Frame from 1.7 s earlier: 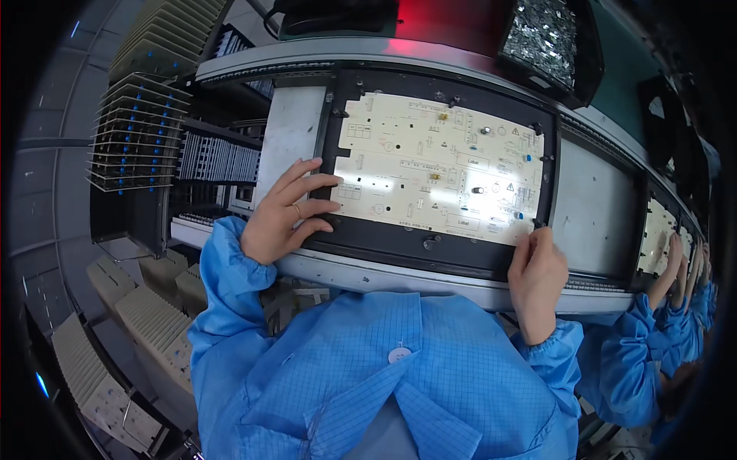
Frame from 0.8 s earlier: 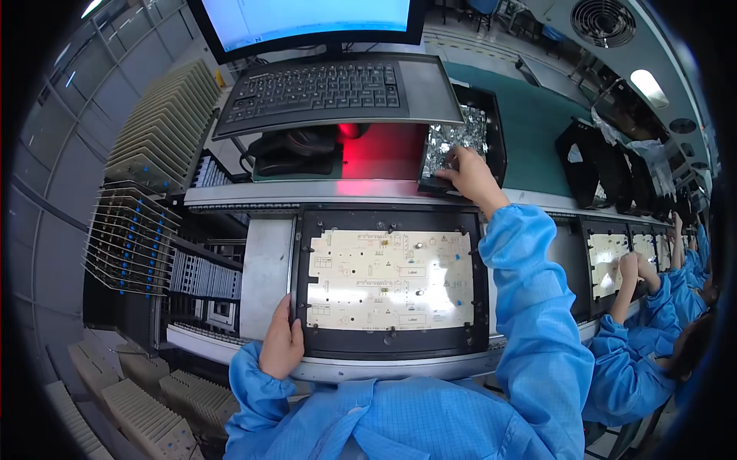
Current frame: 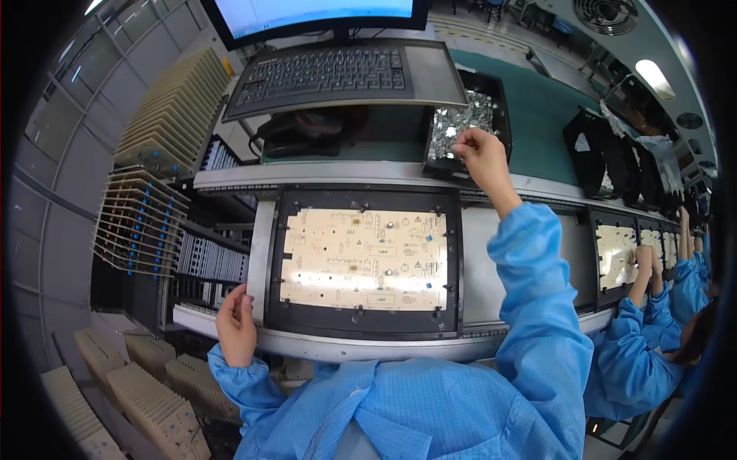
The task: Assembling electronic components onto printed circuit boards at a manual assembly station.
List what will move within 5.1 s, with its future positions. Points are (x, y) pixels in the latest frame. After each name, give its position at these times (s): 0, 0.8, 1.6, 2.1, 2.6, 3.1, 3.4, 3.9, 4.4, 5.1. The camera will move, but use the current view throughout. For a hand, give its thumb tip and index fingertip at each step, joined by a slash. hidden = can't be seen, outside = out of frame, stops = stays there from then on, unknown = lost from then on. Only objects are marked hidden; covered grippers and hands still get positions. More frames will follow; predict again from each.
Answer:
left hand: (246, 297)/(244, 285) (411, 256)/(409, 250) (421, 214)/(417, 211) (417, 216)/(415, 215) (431, 221)/(429, 215) (433, 220)/(432, 215) (440, 223)/(439, 214) (430, 270)/(435, 265) (430, 233)/(433, 232) (445, 219)/(443, 214)
right hand: (457, 152)/(458, 151) (458, 230)/(456, 228) (451, 218)/(454, 205) (430, 260)/(429, 251) (457, 245)/(462, 244) (487, 234)/(491, 232) (485, 232)/(483, 227) (466, 221)/(468, 210) (468, 222)/(472, 208) (471, 222)/(475, 208)

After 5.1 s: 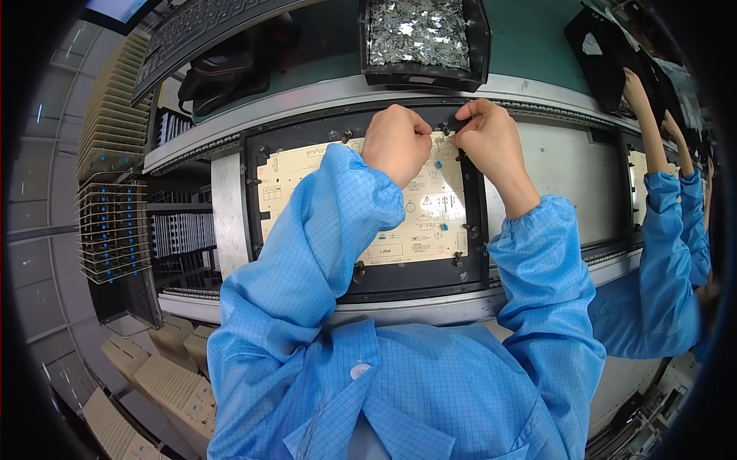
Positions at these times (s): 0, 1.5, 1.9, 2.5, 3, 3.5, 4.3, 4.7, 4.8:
left hand: (424, 137)/(421, 131) (424, 207)/(424, 202) (421, 197)/(418, 194) (442, 194)/(442, 187) (446, 201)/(443, 192) (449, 199)/(447, 192) (441, 205)/(440, 200) (433, 190)/(431, 184) (435, 191)/(432, 184)
right hand: (460, 137)/(464, 118) (423, 50)/(418, 46) (419, 46)/(422, 43) (472, 181)/(468, 181) (468, 206)/(465, 206) (476, 192)/(473, 192) stops

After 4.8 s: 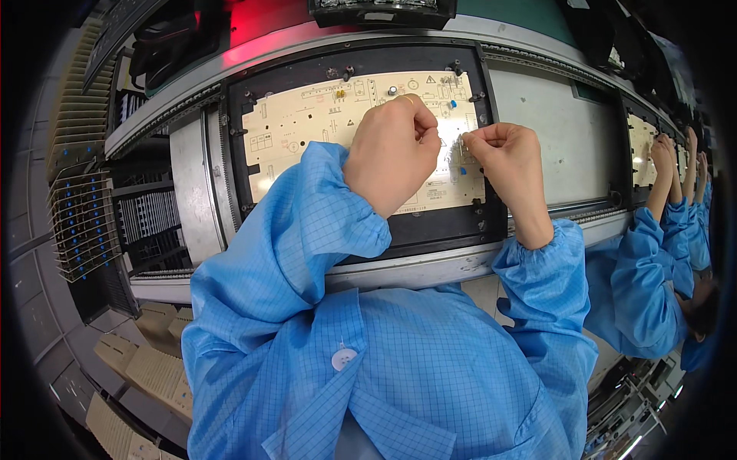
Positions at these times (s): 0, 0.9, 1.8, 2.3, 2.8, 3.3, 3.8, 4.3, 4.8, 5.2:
black PCB carrier tray: (362, 147) (362, 147) (362, 147) (362, 147) (368, 146) (479, 138) (526, 132) (565, 129) stops
cream printed circuit board: (362, 144) (362, 144) (362, 144) (362, 144) (372, 142) (477, 133) (525, 129) (565, 128) stops
black PCB carrier tray: hidden hidden hidden hidden hidden (242, 421) (261, 400) (220, 383) (240, 175) (252, 162)
left hand: (428, 134)/(425, 128) (447, 142)/(446, 133) (448, 151)/(443, 142) (444, 157)/(437, 150) outside (201, 377)/(192, 383) (313, 423)/(316, 424) (266, 431)/(266, 426) (182, 235)/(176, 236) (184, 216)/(179, 219)
right hand: (468, 137)/(474, 143) (484, 144)/(486, 135) (479, 140)/(484, 127) (508, 141)/(510, 122) (506, 143)/(510, 131) (486, 64)/(481, 42) (250, 370)/(242, 359) (235, 339)/(214, 327) (362, 180)/(361, 149) (358, 180)/(356, 148)

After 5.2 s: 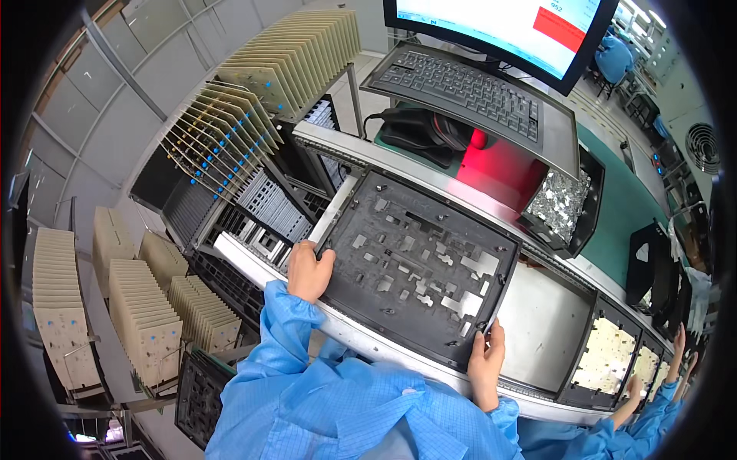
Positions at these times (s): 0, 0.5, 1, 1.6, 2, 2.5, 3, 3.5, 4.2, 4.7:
cream printed circuit board: (189, 168) (185, 175) (167, 173) (351, 197) (431, 252) (429, 270) (429, 273) (435, 272) stops
left hand: (327, 251)/(313, 245) (207, 181)/(175, 178) (196, 181)/(166, 173) (208, 236)/(149, 192) (362, 192)/(377, 166) (373, 208)/(387, 189) (392, 274)/(412, 246) (393, 204)/(397, 191) (371, 205)/(383, 196) (380, 215)/(382, 211)
right hand: (478, 336)/(491, 314) (502, 319)/(517, 294) (434, 291)/(433, 245) (405, 261)/(404, 231) (509, 273)/(537, 234) (502, 284)/(516, 258) (509, 291)/(514, 272) (514, 274)/(518, 266) (488, 241)/(493, 224) (460, 234)/(466, 236)

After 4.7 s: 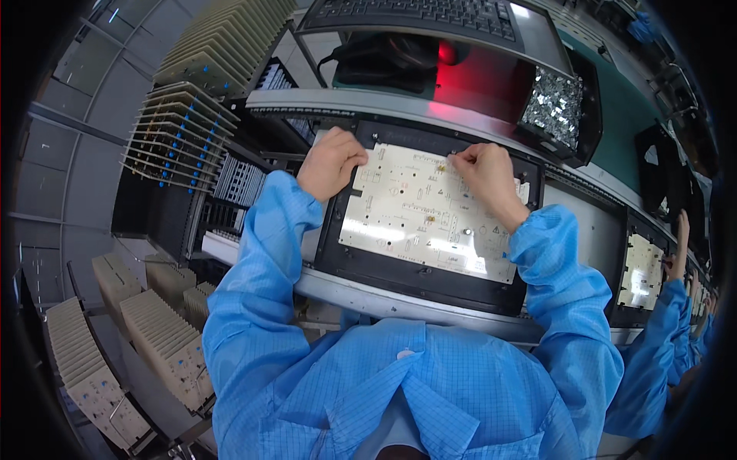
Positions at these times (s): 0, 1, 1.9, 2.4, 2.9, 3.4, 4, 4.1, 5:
left hand: (360, 161)/(361, 157) (335, 224)/(344, 208) (344, 229)/(351, 215) (339, 211)/(334, 197) (335, 215)/(332, 202) (329, 216)/(329, 209) (461, 210)/(466, 198) (480, 212)/(481, 203) (474, 209)/(475, 201)
right hand: (456, 159)/(464, 160) (522, 261)/(523, 252) (398, 265)/(403, 248) (516, 103)/(523, 94) (526, 95)/(525, 91) (491, 192)/(491, 187) (518, 206)/(516, 204) (537, 201)/(537, 200) (536, 190)/(536, 186)

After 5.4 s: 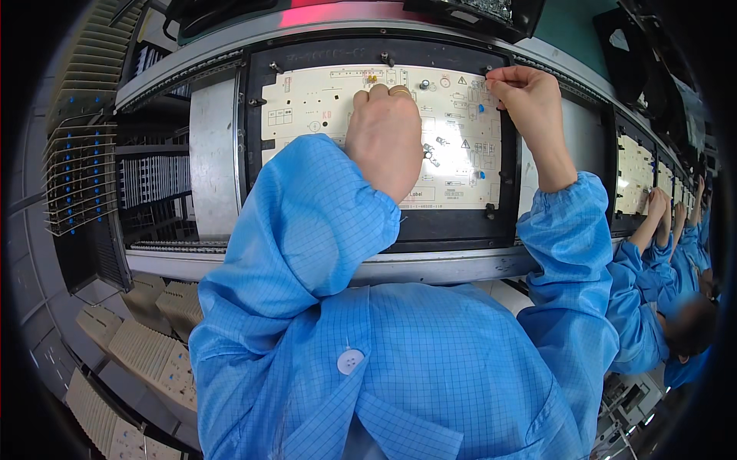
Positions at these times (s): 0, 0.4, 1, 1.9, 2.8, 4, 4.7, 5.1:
left hand: (407, 117)/(399, 113) (406, 102)/(401, 100) (408, 70)/(407, 60) (477, 82)/(472, 79) (414, 121)/(411, 114) (478, 87)/(479, 85) (481, 89)/(480, 85) (486, 94)/(488, 84)
right hand: (491, 80)/(492, 75) (492, 79)/(502, 67) (422, 134)/(423, 123) (544, 98)/(537, 96) (504, 87)/(510, 75) outside outside outside

